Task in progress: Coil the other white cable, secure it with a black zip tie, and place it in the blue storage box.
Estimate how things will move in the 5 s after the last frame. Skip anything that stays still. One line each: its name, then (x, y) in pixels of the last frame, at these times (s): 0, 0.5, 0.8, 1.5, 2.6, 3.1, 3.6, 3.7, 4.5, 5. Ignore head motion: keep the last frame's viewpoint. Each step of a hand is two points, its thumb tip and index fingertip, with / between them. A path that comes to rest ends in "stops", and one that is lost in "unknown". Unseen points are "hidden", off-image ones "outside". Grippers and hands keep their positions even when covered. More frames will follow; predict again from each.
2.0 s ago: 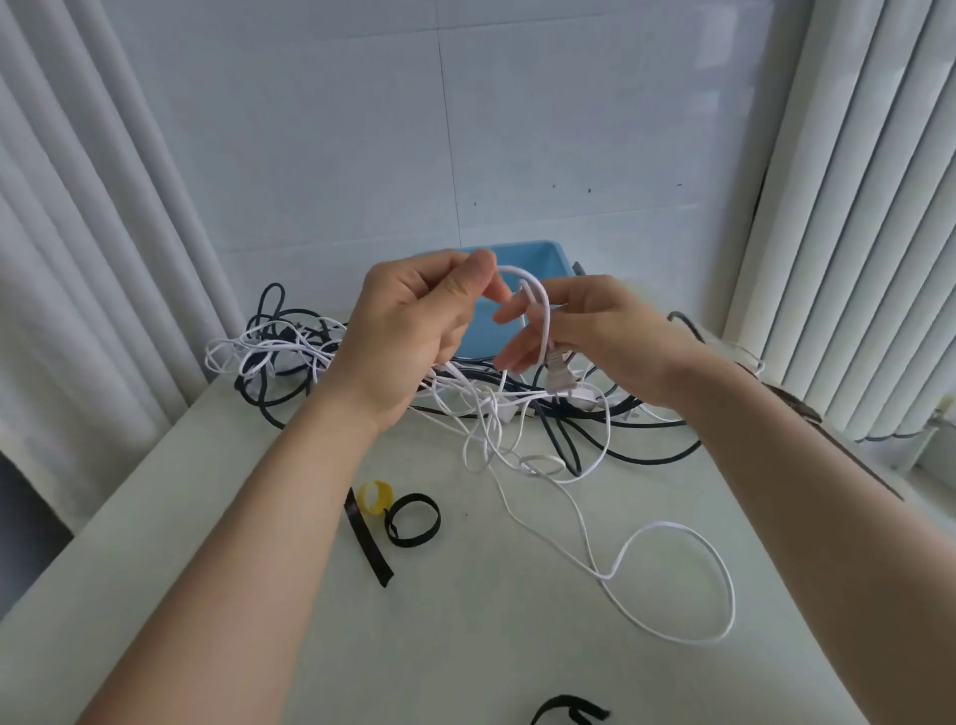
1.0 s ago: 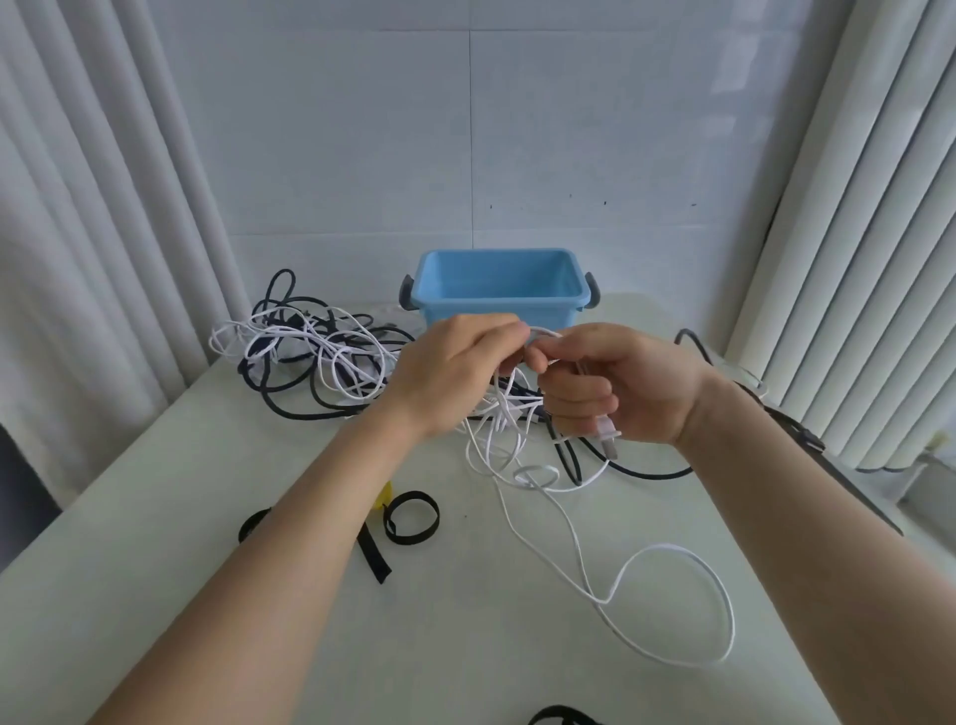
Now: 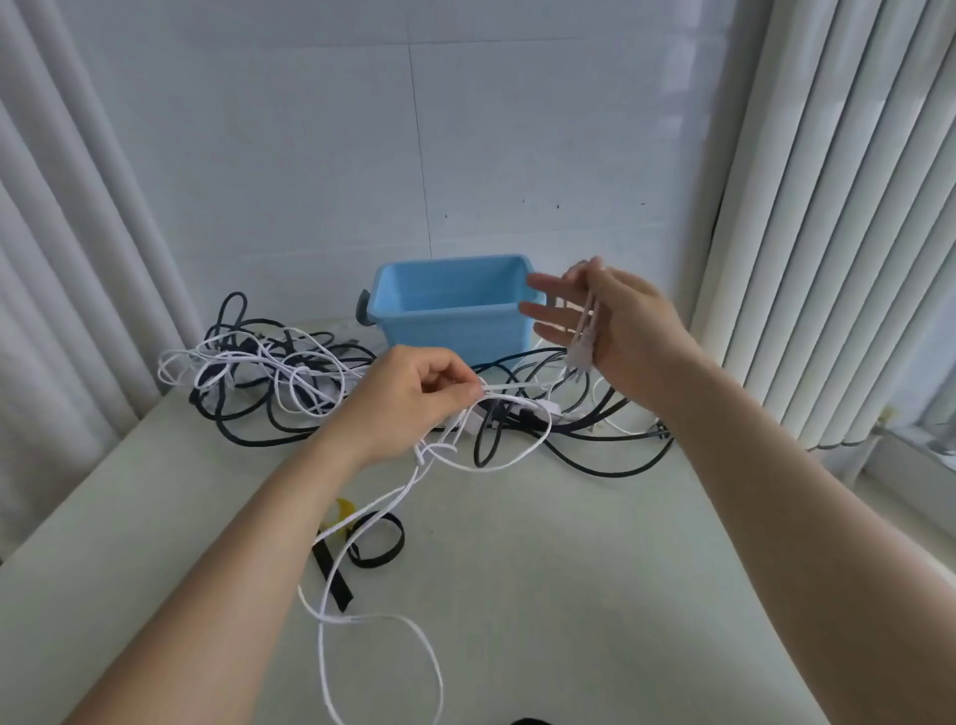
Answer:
white power cable: (478, 411) (448, 420) (477, 417) (545, 383) (473, 385) (490, 384) (457, 389) (451, 390) (438, 383) (450, 385)
left hand: (482, 387)/(480, 393) (481, 339)/(471, 338) (484, 409)/(481, 408) (545, 381)/(552, 388) (433, 337)/(435, 372) (471, 378)/(484, 397) (456, 385)/(413, 394) (441, 372)/(432, 373) (328, 385)/(333, 368) (441, 338)/(427, 294)
right hand: (588, 263)/(568, 289) (472, 332)/(519, 375) (546, 257)/(601, 290) (558, 232)/(616, 273) (624, 269)/(656, 300) (650, 223)/(640, 233) (525, 316)/(533, 343) (514, 331)/(553, 347) (652, 274)/(678, 312) (550, 268)/(612, 298)

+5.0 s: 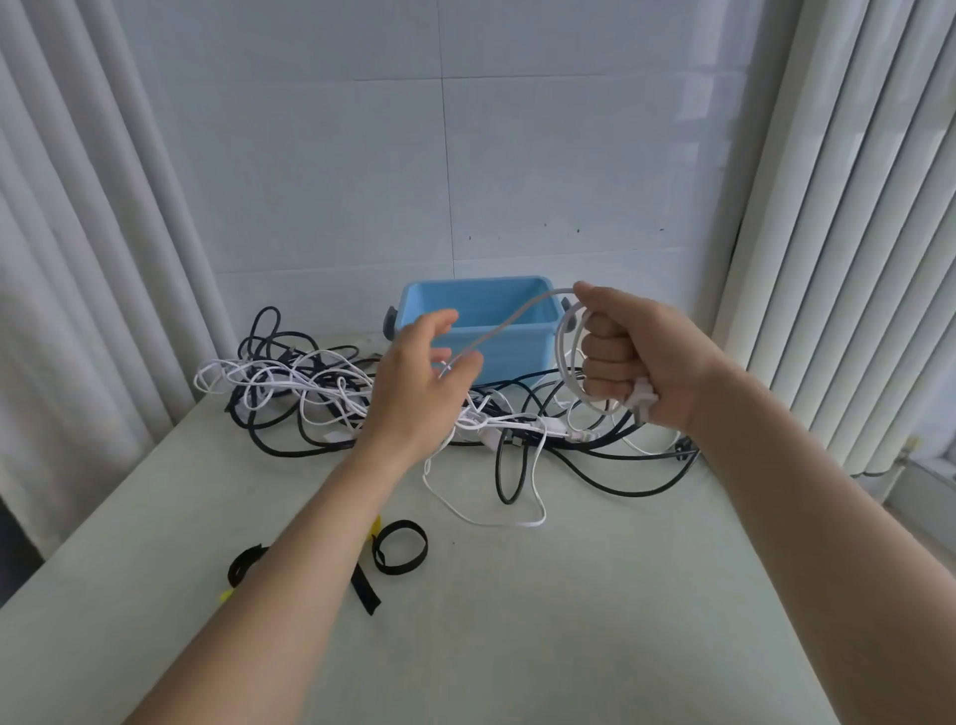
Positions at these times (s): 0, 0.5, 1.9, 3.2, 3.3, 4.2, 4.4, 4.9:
white power cable: (478, 401) (516, 397) (501, 404) (496, 418) stops
left hand: (470, 356)/(458, 314) (498, 406)/(505, 426) (505, 461)/(511, 423) (477, 374)/(484, 376) (490, 391)/(495, 396) (485, 403)/(490, 424) (474, 385)/(480, 412) (478, 385)/(490, 422)
right hand: (577, 294)/(636, 324) (655, 262)/(654, 271) (685, 203)/(723, 269) (525, 335)/(586, 372) (550, 297)/(602, 342) (608, 299)/(593, 334) (560, 363)/(563, 399) (548, 313)/(602, 355)

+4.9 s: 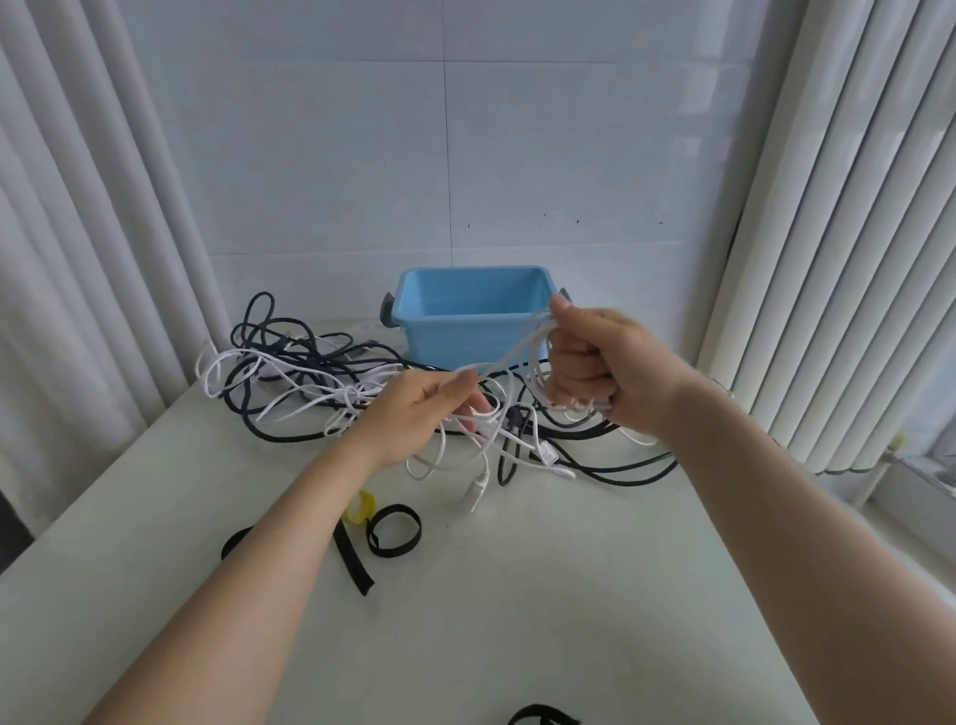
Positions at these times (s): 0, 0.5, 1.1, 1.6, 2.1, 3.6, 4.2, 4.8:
white power cable: (496, 401) (483, 389) (497, 407) (473, 407) (472, 406) (482, 416) (502, 401) (479, 410)
left hand: (475, 371)/(486, 408) (447, 400)/(466, 420) (465, 410)/(480, 429) (434, 380)/(435, 415) (441, 371)/(457, 370) (464, 410)/(448, 423) (458, 410)/(459, 406) (462, 399)/(441, 394)
right hand: (547, 300)/(599, 343) (726, 215)/(747, 269) (679, 250)/(661, 272) (567, 366)/(586, 382) (543, 347)/(594, 382) (541, 330)/(617, 347) (686, 252)/(678, 276) (525, 402)/(561, 400)

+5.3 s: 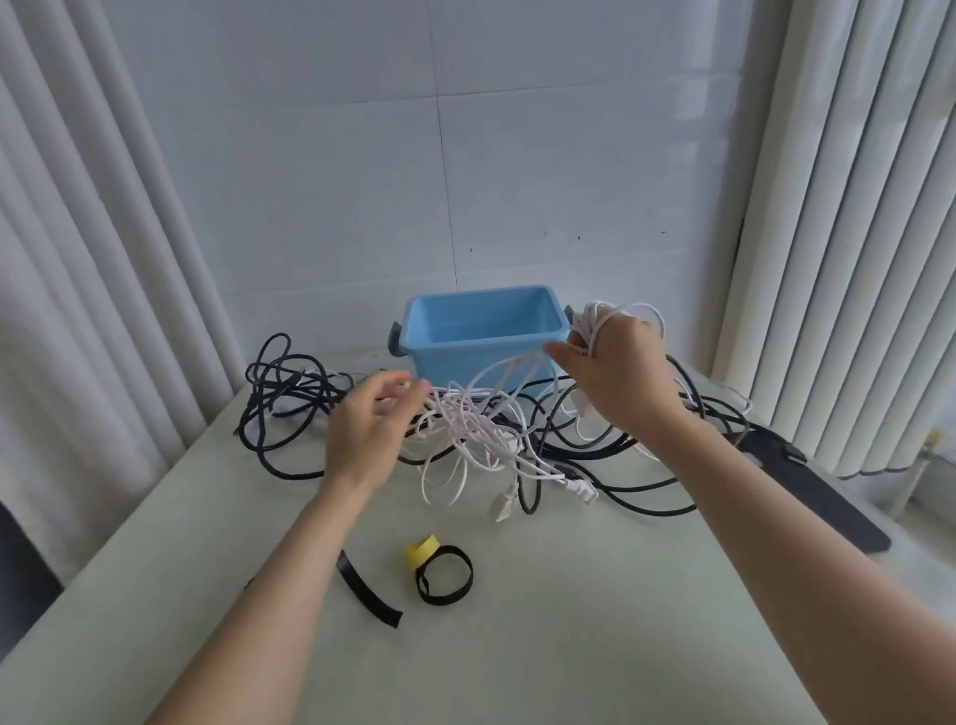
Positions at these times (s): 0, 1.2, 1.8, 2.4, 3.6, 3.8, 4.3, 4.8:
white power cable: (485, 411) (445, 329) (468, 293) (426, 236) (365, 384) (372, 420) (375, 406) (384, 437)
left hand: (428, 384)/(419, 378) (377, 390)/(373, 375) (459, 288)/(460, 287) (372, 101)/(376, 107) (462, 283)/(472, 254) (446, 300)/(453, 317) (381, 262)/(395, 268) (483, 394)/(502, 405)
right hand: (552, 343)/(584, 357) (528, 127)/(563, 133) outside (538, 101)/(590, 102) (517, 97)/(543, 135) (539, 131)/(555, 170) (529, 334)/(594, 356) (616, 263)/(620, 291)

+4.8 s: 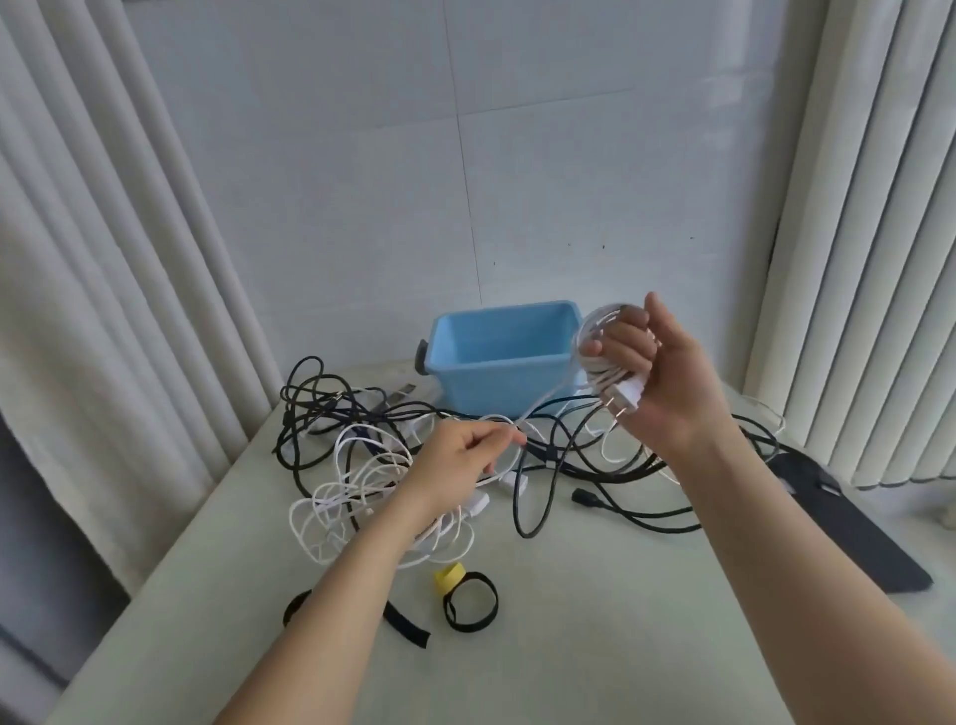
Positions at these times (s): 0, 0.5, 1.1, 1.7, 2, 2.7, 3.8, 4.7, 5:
white power cable: (411, 471) (454, 496) (455, 493) (441, 438) (456, 454) (463, 475) (484, 449) (456, 461) (434, 471)
left hand: (506, 425)/(525, 435) (498, 437)/(514, 454) (471, 460)/(483, 452) (354, 383)/(374, 393) (384, 410)/(395, 406) (433, 379)/(429, 378) (460, 426)/(443, 429) (385, 407)/(356, 422) (338, 422)/(320, 433)
right hand: (636, 299)/(640, 330) (515, 382)/(518, 442) (515, 389)/(550, 425) (584, 349)/(591, 383) (583, 363)/(586, 389) (570, 313)/(583, 357) (642, 311)/(658, 341) (578, 386)/(600, 408) (644, 366)/(681, 406)

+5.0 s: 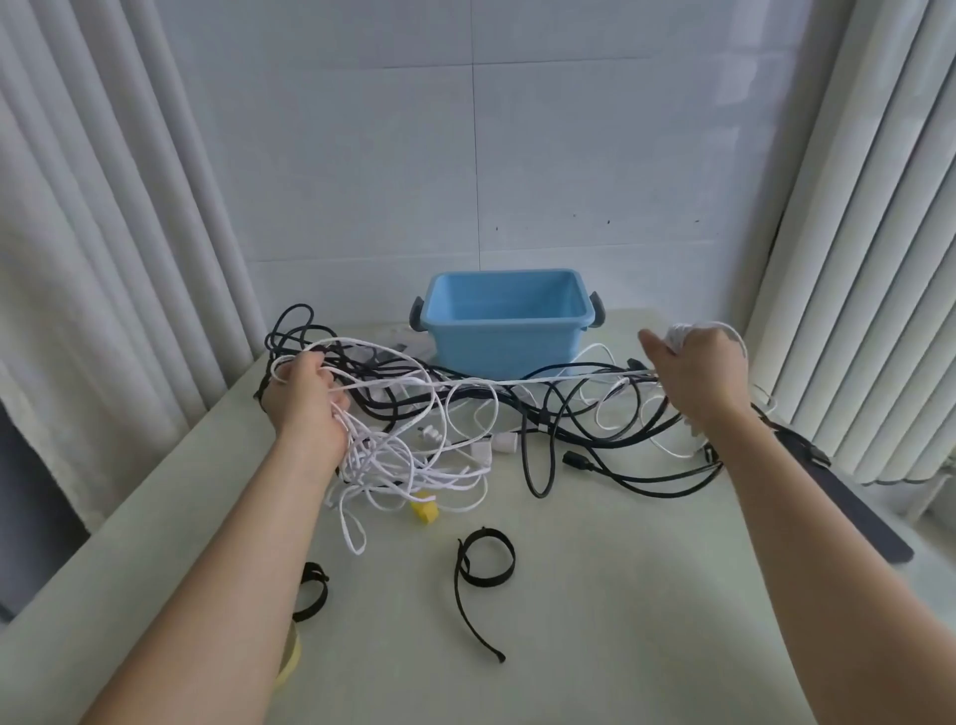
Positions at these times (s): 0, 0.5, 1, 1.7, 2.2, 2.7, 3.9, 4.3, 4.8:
white power cable: (426, 419) (429, 424) (445, 421) (451, 427) (454, 429) (457, 407) (450, 427) (453, 431) (440, 437)
left hand: (327, 363)/(308, 371) (348, 361)/(335, 343) (392, 359)/(396, 368) (399, 327)/(408, 349) (436, 340)/(453, 369) (390, 378)/(395, 383) (547, 430)/(538, 397) (453, 373)/(462, 384) (467, 373)/(477, 394)
right hand: (648, 329)/(683, 370) (573, 437)/(628, 441) (703, 236)/(687, 264) (520, 384)/(558, 427) (554, 320)/(615, 345) (674, 295)/(708, 329) (706, 281)/(739, 324) (734, 291)/(763, 332) (695, 266)/(661, 282)

